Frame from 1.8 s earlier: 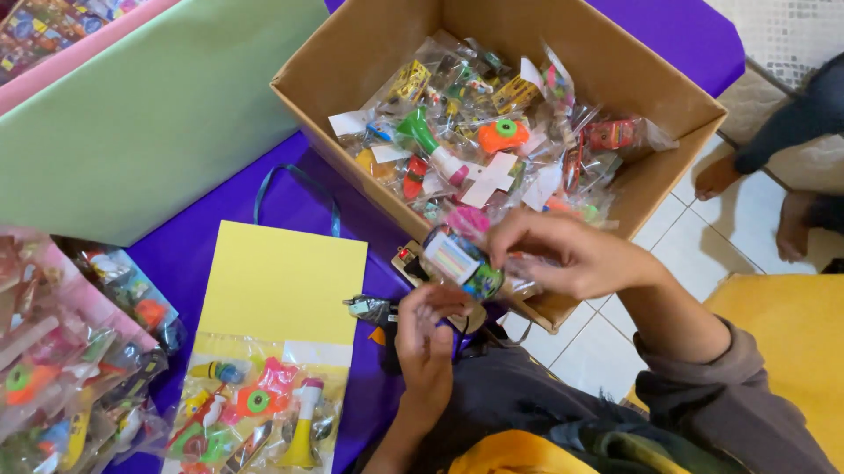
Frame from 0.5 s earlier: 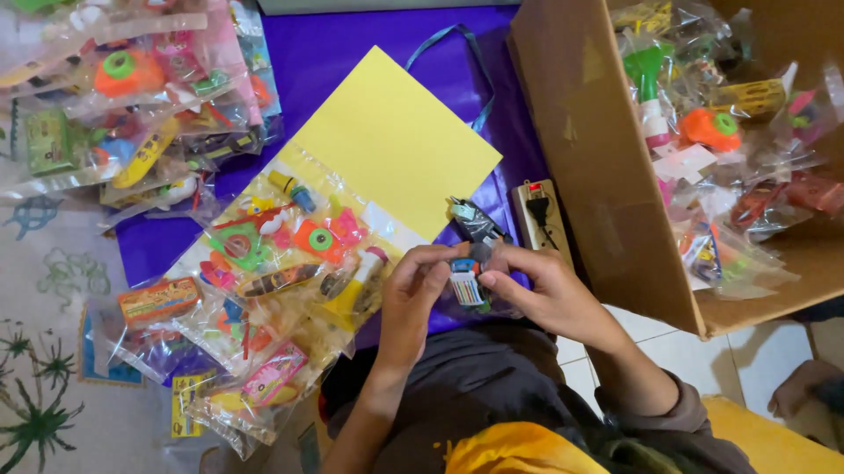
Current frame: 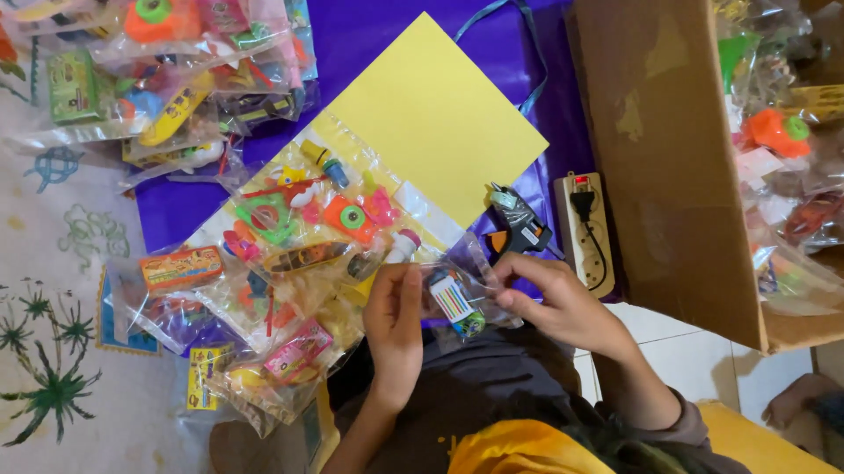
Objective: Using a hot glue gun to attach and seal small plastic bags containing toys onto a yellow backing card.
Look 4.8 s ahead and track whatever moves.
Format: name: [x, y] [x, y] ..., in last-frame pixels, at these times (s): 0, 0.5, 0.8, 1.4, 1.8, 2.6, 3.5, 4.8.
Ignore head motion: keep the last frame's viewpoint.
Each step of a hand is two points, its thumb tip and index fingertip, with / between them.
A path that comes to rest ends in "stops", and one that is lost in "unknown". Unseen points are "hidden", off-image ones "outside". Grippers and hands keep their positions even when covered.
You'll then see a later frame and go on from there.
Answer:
blue-green toy car in clear bag: [454, 300] [434, 289] [423, 270] [431, 268] [410, 227] [469, 318] [476, 322] [438, 296]
black hot glue gun: [517, 224] [517, 224] [517, 224] [517, 224] [517, 224] [509, 218] [556, 235] [526, 237]
left hand: [415, 277]/[425, 275] [378, 280]/[387, 273] [368, 258]/[382, 266] [428, 248]/[406, 201] [400, 198]/[374, 171] [491, 273]/[469, 252] [494, 284]/[477, 275] [445, 248]/[448, 243]
right hand: [496, 299]/[493, 292] [449, 325]/[448, 326] [457, 290]/[450, 284] [465, 275]/[450, 268] [536, 254]/[542, 236] [514, 275]/[498, 247] [529, 254]/[523, 232] [549, 243]/[529, 199]

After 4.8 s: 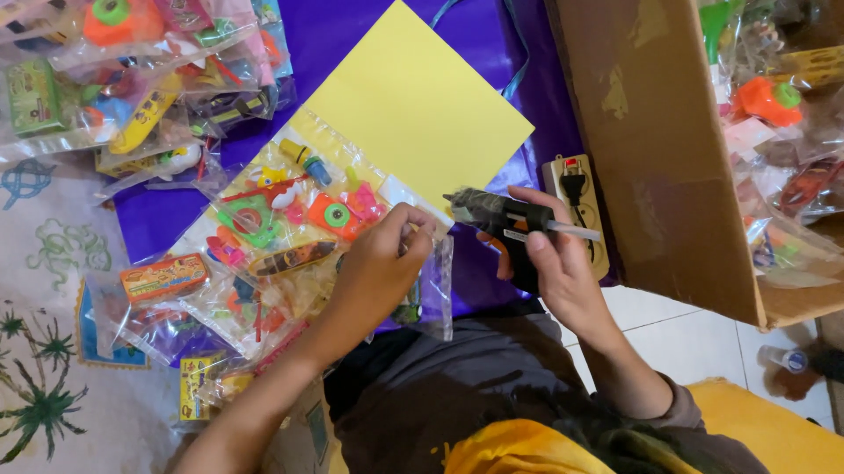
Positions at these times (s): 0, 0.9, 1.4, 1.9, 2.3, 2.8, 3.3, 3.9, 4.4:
blue-green toy car in clear bag: [422, 290] [470, 320] [467, 321] [468, 322] [469, 323] [453, 310] [453, 323] [445, 319] [444, 313]
black hot glue gun: [508, 224] [484, 217] [481, 215] [482, 219] [490, 220] [526, 212] [519, 230] [510, 231] [502, 230]
left hand: [427, 240]/[430, 235] [499, 260]/[488, 255] [497, 257]/[487, 257] [504, 252]/[487, 256] [504, 260]/[487, 253] [463, 242]/[462, 231] [471, 245]/[472, 247] [474, 250]/[467, 252] [468, 243]/[463, 249]
right hand: [532, 229]/[510, 186] [572, 219]/[539, 156] [573, 218]/[541, 160] [574, 211]/[534, 165] [506, 240]/[503, 198] [533, 231]/[516, 207] [538, 246]/[492, 227] [529, 249]/[475, 244] [519, 247]/[473, 256]

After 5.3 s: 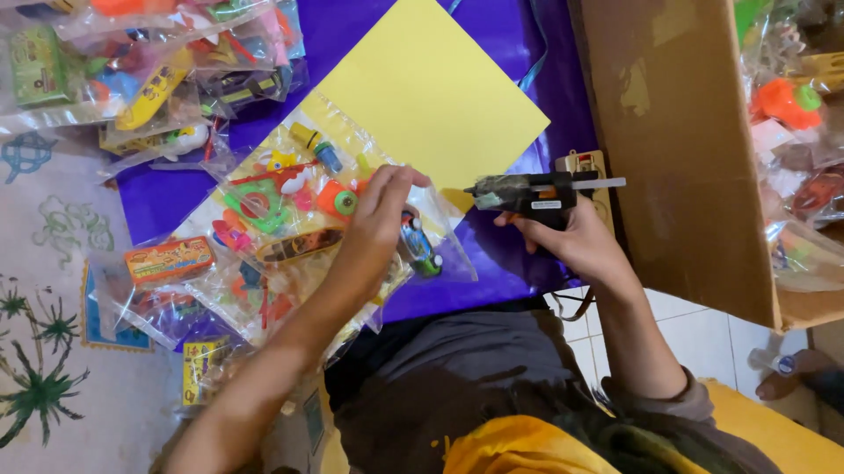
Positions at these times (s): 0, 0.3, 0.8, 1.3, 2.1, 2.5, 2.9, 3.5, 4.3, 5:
blue-green toy car in clear bag: [421, 244] [417, 216] [428, 202] [422, 193] stops
black hot glue gun: [530, 196] [526, 187] [542, 187] [542, 201] [531, 215] [531, 221] [532, 225] stops
left hand: [410, 174]/[428, 181] [418, 182]/[420, 170] [417, 181]/[410, 150] [499, 238]/[489, 224] [494, 229]/[474, 205] [478, 224]/[474, 221] [474, 224]/[473, 224] [478, 225]/[476, 230] stops
right hand: [512, 222]/[514, 233] [502, 207]/[512, 226] [513, 207]/[518, 219] [504, 216]/[512, 232] [492, 230]/[495, 238] [488, 236]/[492, 250] [486, 239]/[487, 256] [487, 240]/[491, 266] stops

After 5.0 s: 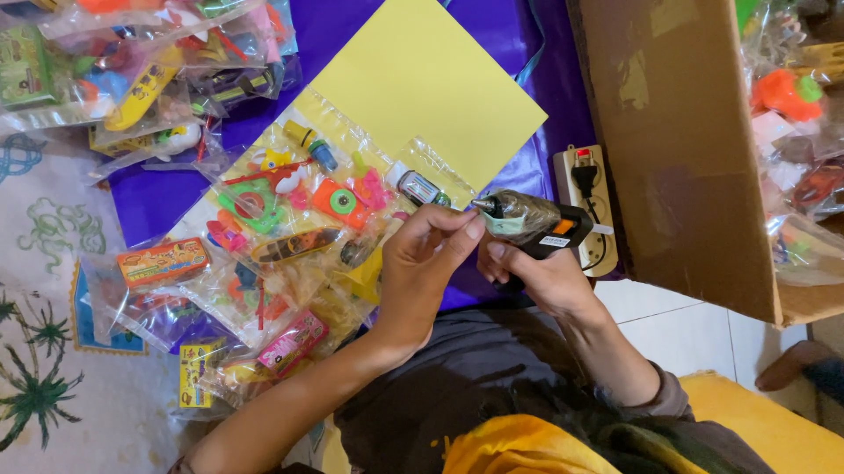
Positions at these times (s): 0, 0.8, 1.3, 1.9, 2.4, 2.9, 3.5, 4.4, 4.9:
black hot glue gun: [537, 224] [539, 226] [538, 226] [537, 226] [536, 225] [538, 197] [535, 186] [549, 230] [524, 207]
black power plug with cord: [584, 176] [584, 176] [584, 176] [584, 176] [584, 176] [584, 176] [584, 176] [595, 180] [630, 251]
left hand: [483, 225]/[480, 221] [486, 227]/[481, 225] [487, 228]/[481, 225] [489, 227]/[483, 224] [492, 227]/[486, 224] [481, 216]/[471, 194] [546, 253]/[517, 182] [549, 297]/[560, 265] [532, 268]/[536, 226]
right hand: [487, 239]/[491, 266] [485, 238]/[490, 267] [486, 241]/[490, 267] [484, 241]/[486, 263] [485, 241]/[491, 269] [504, 214]/[506, 238] [527, 201]/[497, 207] [573, 208]/[588, 191] [636, 267]/[635, 249]

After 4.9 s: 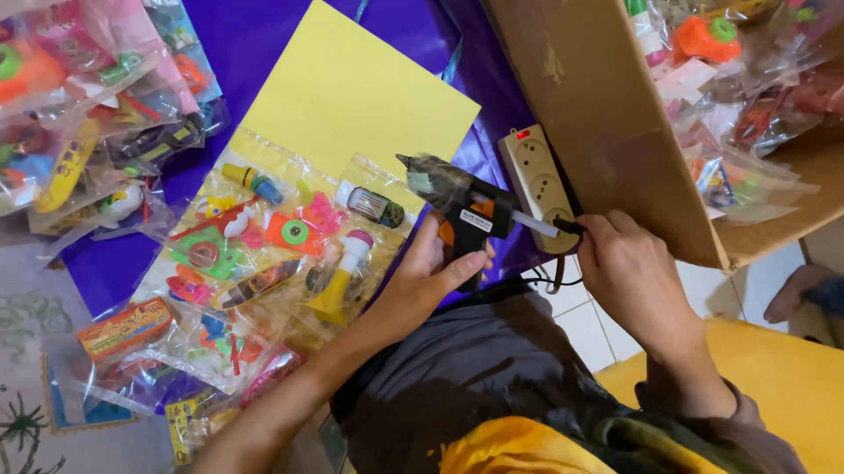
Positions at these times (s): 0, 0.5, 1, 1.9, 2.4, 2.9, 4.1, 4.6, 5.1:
black hot glue gun: [462, 204] [477, 212] [479, 216] [474, 203] [497, 185] [472, 174] [416, 164] [417, 168] [420, 170]
black power plug with cord: [570, 228] [568, 229] [568, 224] hidden hidden hidden [526, 213] stops
left hand: [479, 262]/[478, 219] [491, 263]/[477, 244] [496, 267]/[482, 238] [504, 264]/[479, 239] [470, 253]/[459, 239] [401, 218]/[371, 176] [407, 228]/[372, 194] stops
right hand: [588, 241]/[585, 223] [583, 233]/[578, 226] [578, 216]/[576, 217] [512, 253]/[506, 244] [486, 188]/[483, 176] [444, 198]/[443, 214] [404, 185]/[421, 194] [406, 188]/[423, 193] [407, 188]/[426, 178]

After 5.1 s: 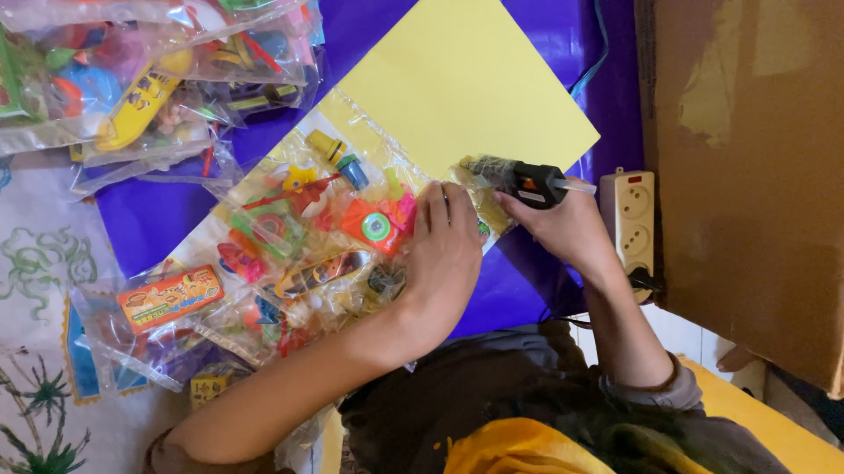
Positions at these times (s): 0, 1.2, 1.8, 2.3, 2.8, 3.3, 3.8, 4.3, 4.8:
black hot glue gun: [520, 182] [508, 171] [515, 175] [514, 176] [503, 163] [510, 163] stops
right hand: [502, 199]/[519, 190] [484, 191]/[511, 191] [496, 196]/[517, 191] [491, 198]/[520, 191] [497, 195]/[542, 186] [506, 195]/[545, 193] [511, 192]/[543, 199] stops

